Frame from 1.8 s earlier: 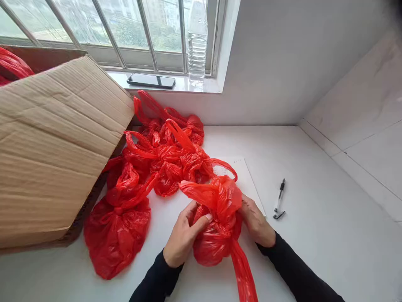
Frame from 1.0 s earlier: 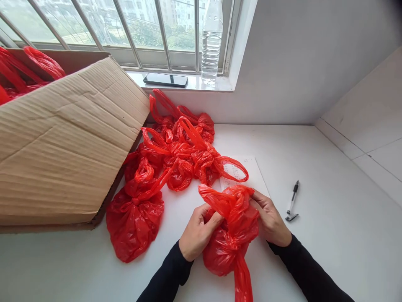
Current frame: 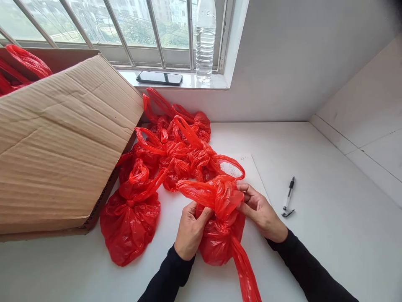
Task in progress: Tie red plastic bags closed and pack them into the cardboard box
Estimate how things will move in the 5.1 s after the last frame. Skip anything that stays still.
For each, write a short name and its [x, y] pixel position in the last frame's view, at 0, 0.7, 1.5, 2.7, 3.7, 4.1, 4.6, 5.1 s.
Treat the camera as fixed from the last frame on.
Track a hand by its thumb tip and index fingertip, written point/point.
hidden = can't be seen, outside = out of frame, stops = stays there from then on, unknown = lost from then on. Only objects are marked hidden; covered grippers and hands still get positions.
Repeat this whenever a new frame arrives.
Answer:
knotted red plastic bag: [220, 220] [215, 216] [215, 209] [221, 205] stops
left hand: [216, 205]/[216, 203] [210, 202]/[210, 197] [216, 207]/[212, 196] [217, 210]/[216, 202] [216, 206]/[212, 192] [219, 211]/[213, 190] [220, 205]/[218, 201] [218, 209]/[215, 195]
right hand: [237, 202]/[233, 194] [235, 206]/[227, 189] [231, 212]/[223, 190] [238, 194]/[233, 187] [233, 210]/[224, 187] [232, 206]/[223, 192] [231, 214]/[223, 195] [234, 208]/[223, 195]

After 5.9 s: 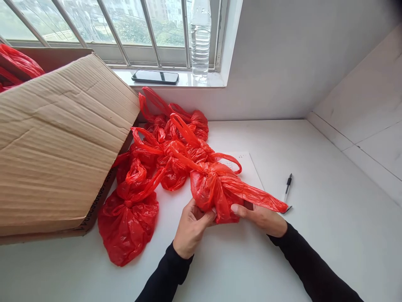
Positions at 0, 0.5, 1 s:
knotted red plastic bag: [217, 192] [220, 195] [214, 201]
left hand: [218, 210]/[213, 190] [222, 219]/[218, 194] [212, 219]/[214, 206]
right hand: [234, 206]/[224, 187] [229, 210]/[223, 206] [232, 215]/[223, 185]

